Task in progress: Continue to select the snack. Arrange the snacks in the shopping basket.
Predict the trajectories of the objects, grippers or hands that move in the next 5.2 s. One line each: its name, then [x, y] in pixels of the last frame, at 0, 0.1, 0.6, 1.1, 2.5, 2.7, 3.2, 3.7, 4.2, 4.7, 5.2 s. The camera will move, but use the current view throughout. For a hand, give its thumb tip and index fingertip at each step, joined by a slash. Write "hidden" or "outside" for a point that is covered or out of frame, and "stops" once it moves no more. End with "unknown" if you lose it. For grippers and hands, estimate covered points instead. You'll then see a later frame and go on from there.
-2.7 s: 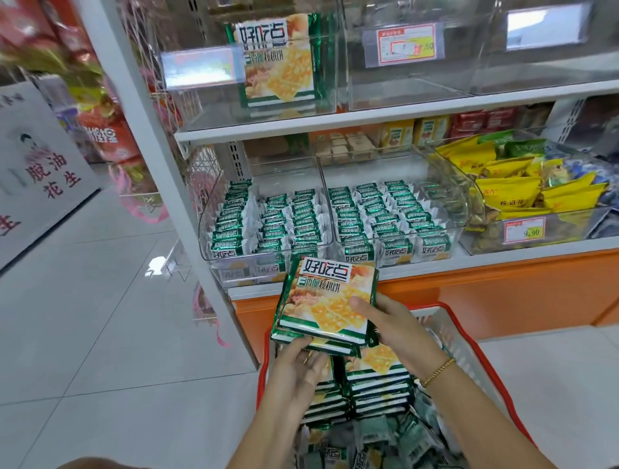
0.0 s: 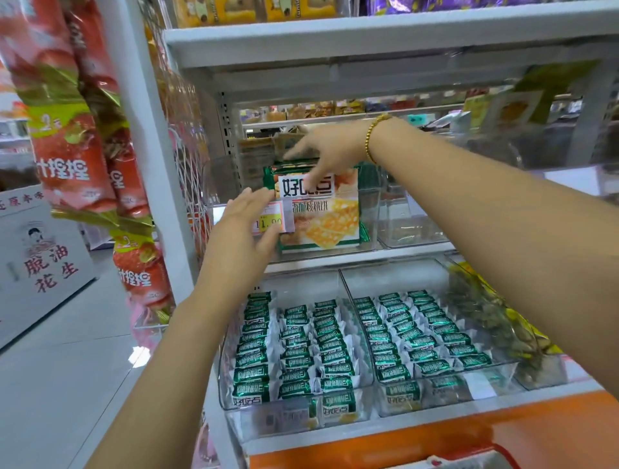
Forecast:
pair of green walnut cracker packs: outside outside outside outside outside outside [432, 433] [463, 410] [532, 373] [472, 97] [412, 159]
left hand: [277, 220]/[272, 187] [278, 220]/[282, 208] outside outside outside outside [426, 456]/[405, 450] outside/[392, 376] [522, 450]/[463, 312] [408, 192]/[396, 144] [396, 206]/[395, 183]
right hand: [301, 183]/[286, 157] [289, 160]/[297, 158] [422, 412]/[436, 417] outside outside outside [490, 464]/[461, 395] [534, 422]/[428, 296] [615, 418]/[513, 296] [494, 131]/[498, 51] [419, 170]/[401, 129]

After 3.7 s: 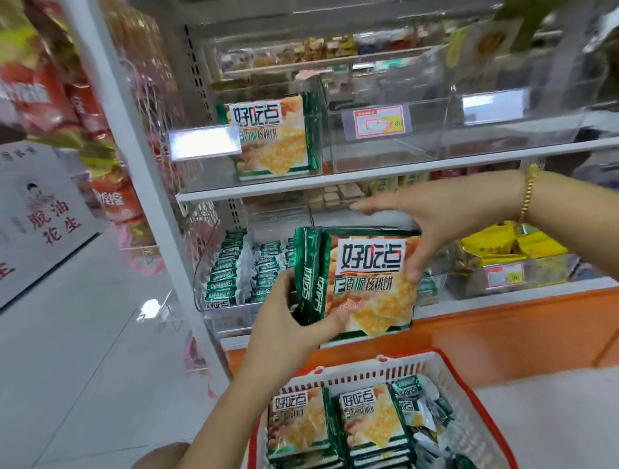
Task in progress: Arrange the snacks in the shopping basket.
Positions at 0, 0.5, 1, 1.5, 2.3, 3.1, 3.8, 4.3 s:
pair of green walnut cracker packs: [360, 282] [386, 236] [391, 17] [368, 92] [361, 106] [365, 126] stops
green walnut cracker pack: [369, 418] [369, 418] [369, 418] [369, 418] [369, 418] [369, 418] [367, 401] [362, 395]
left hand: [358, 308]/[309, 260] [372, 286]/[340, 193] [340, 115]/[330, 69] [334, 132]/[336, 111] [337, 137]/[339, 99] [337, 406]/[320, 385] [379, 447]/[387, 465] [360, 422]/[370, 432]
right hand: [403, 282]/[346, 202] [413, 246]/[362, 171] [412, 51]/outside [372, 103]/[359, 61] [371, 100]/[360, 83] [392, 390]/[397, 376] [378, 421]/[395, 414] [406, 418]/[410, 422]

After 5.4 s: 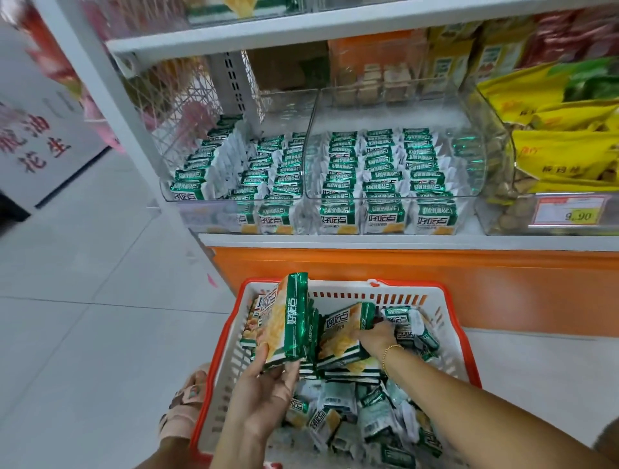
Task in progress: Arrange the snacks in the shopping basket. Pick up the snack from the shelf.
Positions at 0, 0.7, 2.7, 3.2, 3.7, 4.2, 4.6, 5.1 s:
green walnut cracker pack: [284, 319] [334, 301] hidden outside stops
green walnut cracker pack: [345, 335] [395, 270] hidden hidden hidden hidden hidden hidden
green walnut cracker pack: [257, 317] [257, 317] [257, 317] [257, 317] [257, 317] [257, 317] [267, 318] [316, 298]
green walnut cracker pack: hidden hidden hidden hidden hidden hidden [280, 354] [277, 333]
left hand: [272, 346]/[287, 343] [332, 335]/[343, 307] outside outside [290, 273]/[281, 304] [272, 353]/[273, 349] [277, 364]/[281, 363] [284, 341]/[284, 350]
right hand: [346, 328]/[373, 329] [380, 332]/[389, 280] unknown

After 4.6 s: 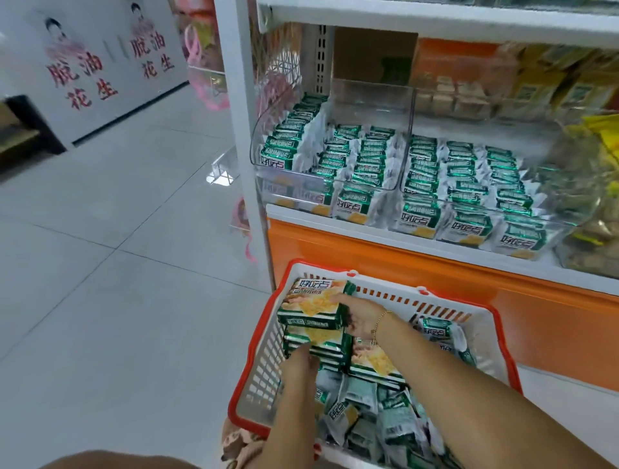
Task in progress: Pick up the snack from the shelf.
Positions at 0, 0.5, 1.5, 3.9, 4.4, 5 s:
green walnut cracker pack: [315, 302] [372, 293] [452, 298] outside outside outside
green walnut cracker pack: [315, 339] [317, 319] [389, 329] hidden hidden hidden
left hand: [313, 349]/[313, 349] [324, 329]/[321, 336] [422, 337]/[391, 320] outside [379, 268]/[368, 291] [319, 355]/[322, 353]
right hand: [327, 297]/[333, 301] [390, 291]/[388, 290] [455, 295]/[469, 306] outside [444, 258]/[448, 244] [353, 350]/[356, 349]

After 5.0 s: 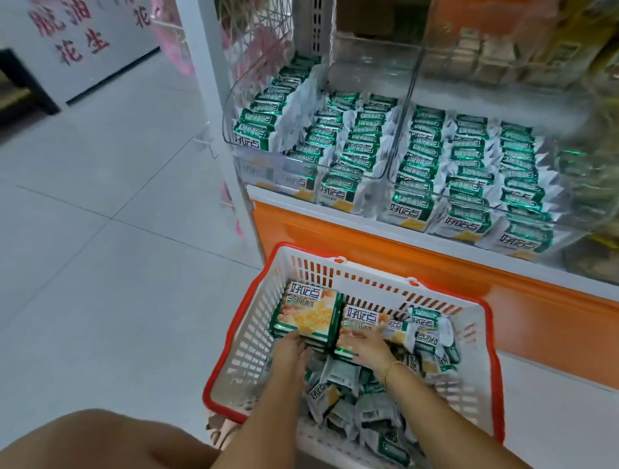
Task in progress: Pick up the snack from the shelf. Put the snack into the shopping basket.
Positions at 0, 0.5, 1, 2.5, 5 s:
green walnut cracker pack: [308, 311] [305, 299] [358, 311] [504, 361] outside
green walnut cracker pack: hidden hidden [303, 313] [488, 414] hidden
left hand: [301, 339]/[305, 336] [293, 337]/[297, 331] [304, 333]/[306, 337] [428, 353]/[449, 364] unknown
right hand: [335, 337]/[340, 334] [319, 307]/[326, 320] [369, 314]/[369, 317] [572, 384]/[492, 316] outside

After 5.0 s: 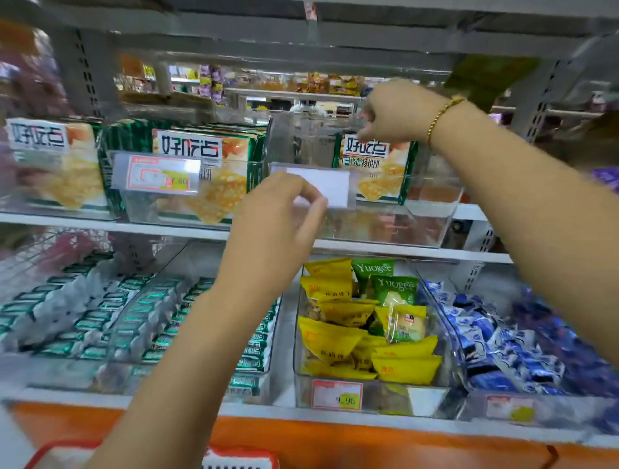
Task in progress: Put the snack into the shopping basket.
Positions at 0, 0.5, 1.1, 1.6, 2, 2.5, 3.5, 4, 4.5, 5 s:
green walnut cracker pack: hidden outside outside outside outside outside outside outside [260, 407] [397, 72]
left hand: [323, 194]/[321, 197] outside outside outside outside outside outside outside [208, 398]/[200, 414] [324, 131]/[326, 128]
right hand: [358, 134]/[379, 132] outside/[196, 444] outside outside outside outside outside [197, 462]/outside [272, 437]/[268, 347] [408, 102]/outside

